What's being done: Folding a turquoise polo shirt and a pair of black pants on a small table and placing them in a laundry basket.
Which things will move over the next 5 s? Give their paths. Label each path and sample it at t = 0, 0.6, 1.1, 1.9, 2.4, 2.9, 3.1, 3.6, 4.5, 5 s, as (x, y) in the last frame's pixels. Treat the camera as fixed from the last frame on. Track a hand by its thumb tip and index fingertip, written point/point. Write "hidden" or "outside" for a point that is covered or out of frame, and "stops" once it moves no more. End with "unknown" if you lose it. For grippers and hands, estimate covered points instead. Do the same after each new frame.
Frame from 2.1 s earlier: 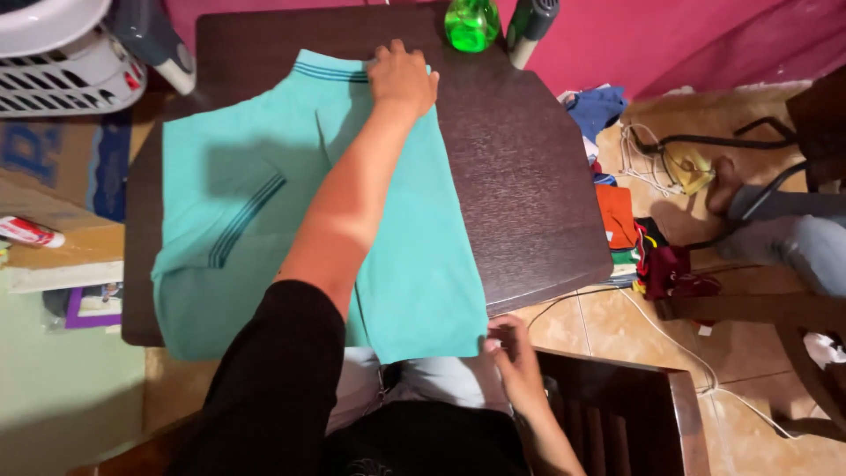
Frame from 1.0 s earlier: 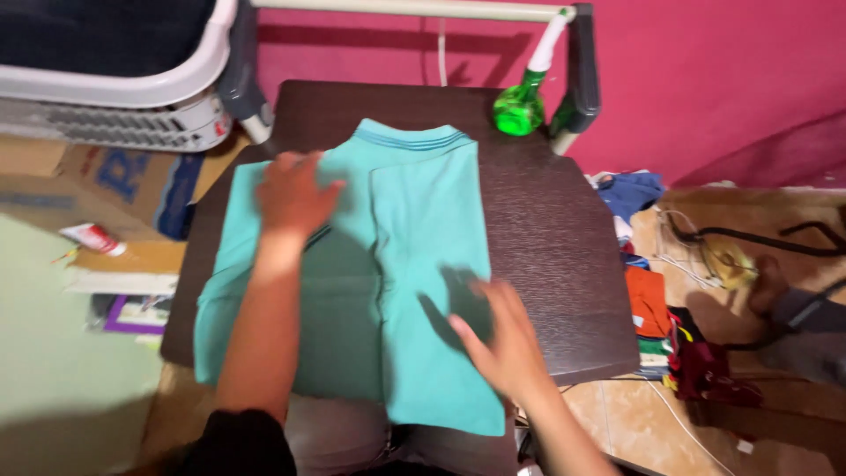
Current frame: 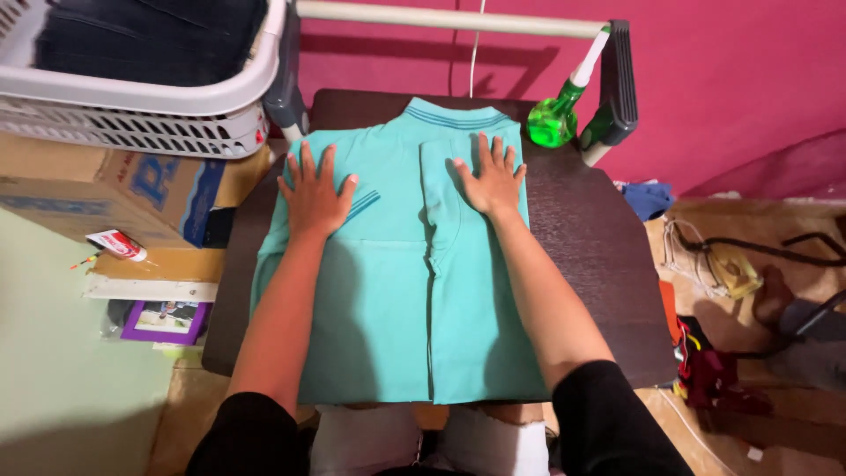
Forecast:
turquoise polo shirt: (403, 262) (400, 256) (400, 254) (417, 253) (420, 255) (452, 251) (459, 249) (452, 247) (456, 260) (454, 264)
left hand: (353, 179)/(330, 149) (246, 341)/(220, 322) (255, 373)/(224, 365) (279, 384)/(247, 366) (306, 397)/(283, 382) (482, 397)/(501, 404) (519, 396)/(535, 393) (512, 382)/(517, 362) (396, 125)/(400, 125) (387, 122)/(397, 123)
right hand: (455, 160)/(481, 137) (583, 412)/(582, 388) (541, 398)/(528, 389) (266, 212)/(295, 182) (298, 187)/(305, 146) (483, 161)/(472, 141) (479, 181)/(490, 157) (484, 183)/(495, 146) (493, 195)/(495, 146) (499, 193)/(496, 154)

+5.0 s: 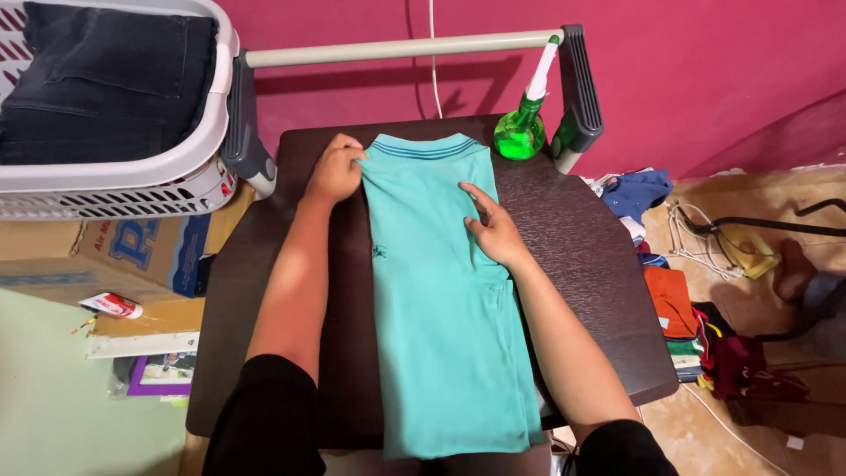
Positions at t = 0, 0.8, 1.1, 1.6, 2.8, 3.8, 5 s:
turquoise polo shirt: (444, 291) (441, 284) (441, 284) (439, 286) (441, 285) (448, 289) (428, 306)
left hand: (354, 161)/(365, 160) (369, 156)/(364, 146) (370, 157)/(363, 144) (366, 156)/(359, 144) (367, 163)/(365, 147) (366, 161)/(356, 149) (393, 452)/(391, 444)
right hand: (473, 220)/(465, 181) (474, 222)/(453, 193) (475, 224)/(453, 198) (482, 194)/(477, 178) (488, 151)/(488, 142) (494, 153)/(495, 141) (480, 389)/(481, 353)

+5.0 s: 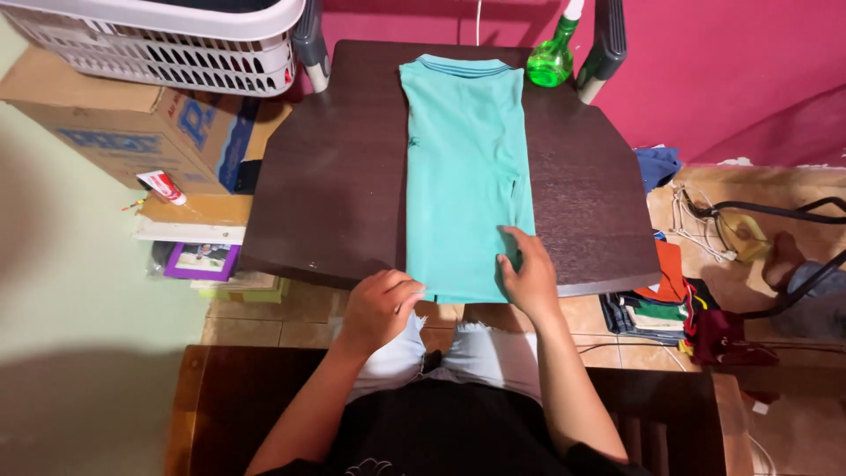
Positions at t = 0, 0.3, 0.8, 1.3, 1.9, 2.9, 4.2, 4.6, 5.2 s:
left hand: (423, 295)/(421, 290) (425, 287)/(415, 281) (434, 121)/(410, 106) (451, 104)/(433, 89) (514, 106)/(487, 81) (480, 93)/(497, 107) (542, 108)/(527, 80) (500, 121)/(500, 95) (448, 324)/(442, 290)
right hand: (500, 259)/(505, 228) (504, 258)/(504, 232) (507, 263)/(503, 239) (509, 258)/(506, 238) (507, 257)/(504, 237) (506, 255)/(503, 236) (508, 254)/(505, 236) (510, 255)/(506, 234) (522, 303)/(529, 271)

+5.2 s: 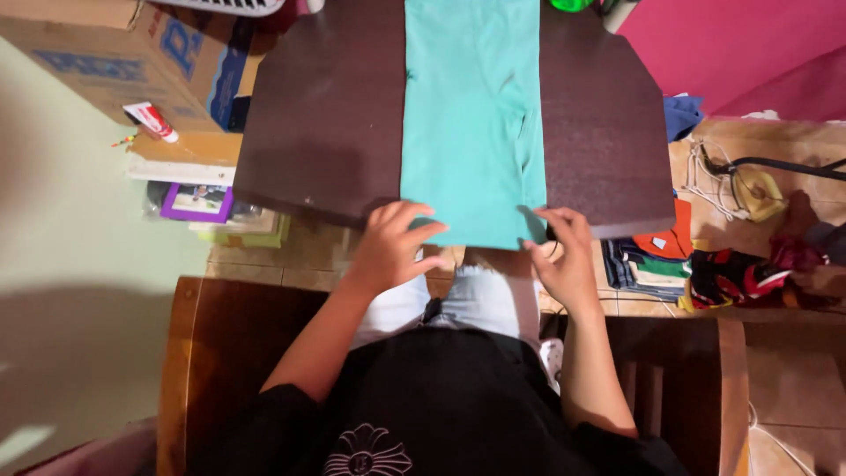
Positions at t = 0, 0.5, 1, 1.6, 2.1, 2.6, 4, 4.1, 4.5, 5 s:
turquoise polo shirt: (472, 112) (468, 128) (471, 127) (470, 126) (468, 130) (460, 159) (459, 198) (458, 208) (456, 229) (462, 219)
left hand: (447, 265)/(442, 230) (460, 232)/(457, 237) (416, 244)/(422, 227) (413, 242)/(414, 228) (404, 242)/(409, 238) (396, 277)/(398, 272) (425, 298)/(447, 287) (432, 305)/(448, 294) (420, 302)/(439, 293) (406, 286)/(434, 276)
right hand: (525, 246)/(534, 212) (529, 269)/(535, 236) (538, 252)/(533, 228) (537, 245)/(543, 226) (534, 251)/(527, 233) (524, 291)/(531, 268) (494, 310)/(534, 273) (482, 314)/(539, 279) (484, 319)/(495, 287) (510, 291)/(512, 277)

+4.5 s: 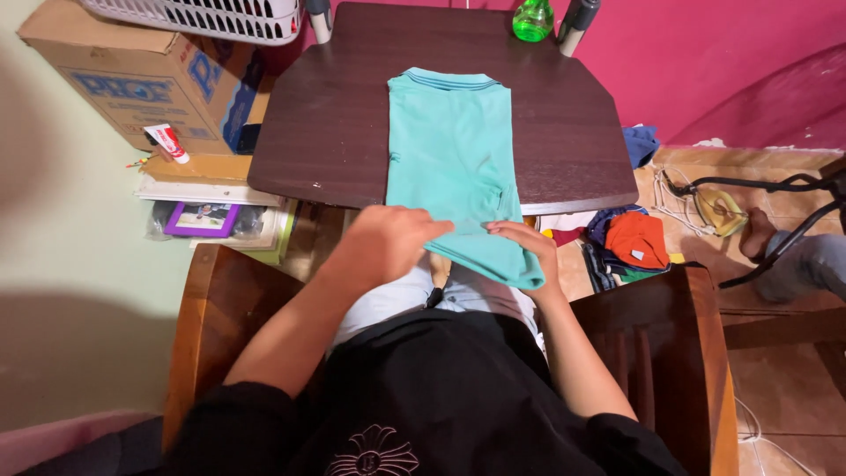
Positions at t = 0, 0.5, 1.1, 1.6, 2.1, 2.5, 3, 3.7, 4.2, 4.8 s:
turquoise polo shirt: (452, 178) (456, 177) (466, 129) (455, 134) (454, 127) (451, 115) (449, 116) (447, 126) stops
left hand: (423, 242)/(439, 233) (409, 239)/(434, 225) (429, 120)/(412, 121) (404, 110)/(403, 111) (401, 96)/(390, 85) (415, 179)/(405, 129) (390, 170)/(396, 147) (457, 133)/(445, 115) (446, 109)/(432, 88) (426, 105)/(410, 88)
right hand: (480, 265)/(488, 235) (502, 242)/(502, 230) (515, 97)/(522, 97) (492, 103)/(499, 89) (488, 98)/(510, 67) (513, 154)/(530, 122) (507, 176)/(512, 144) (465, 145)/(466, 129) (452, 113)/(470, 96) (461, 117)/(480, 98)

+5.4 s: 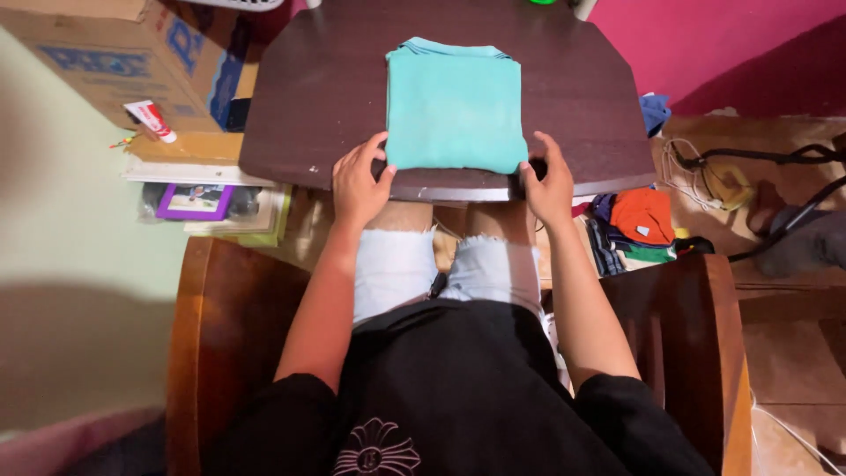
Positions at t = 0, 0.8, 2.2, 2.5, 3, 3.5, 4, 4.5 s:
turquoise polo shirt: (455, 108) (453, 137) (449, 179) (449, 183) (455, 202) (454, 147) stops
left hand: (393, 170)/(386, 136) (390, 192)/(396, 174) (387, 211)/(408, 196) (374, 201)/(410, 182) (390, 197)/(405, 184) (395, 113)/(366, 99) (394, 194)/(380, 172) (383, 179)/(376, 162)
right hand: (523, 165)/(538, 129) (521, 190)/(530, 157) (519, 216)/(498, 196) (518, 203)/(492, 183) (519, 197)/(509, 184) (519, 122)/(527, 116) (516, 184)/(521, 171) (517, 192)/(518, 194)

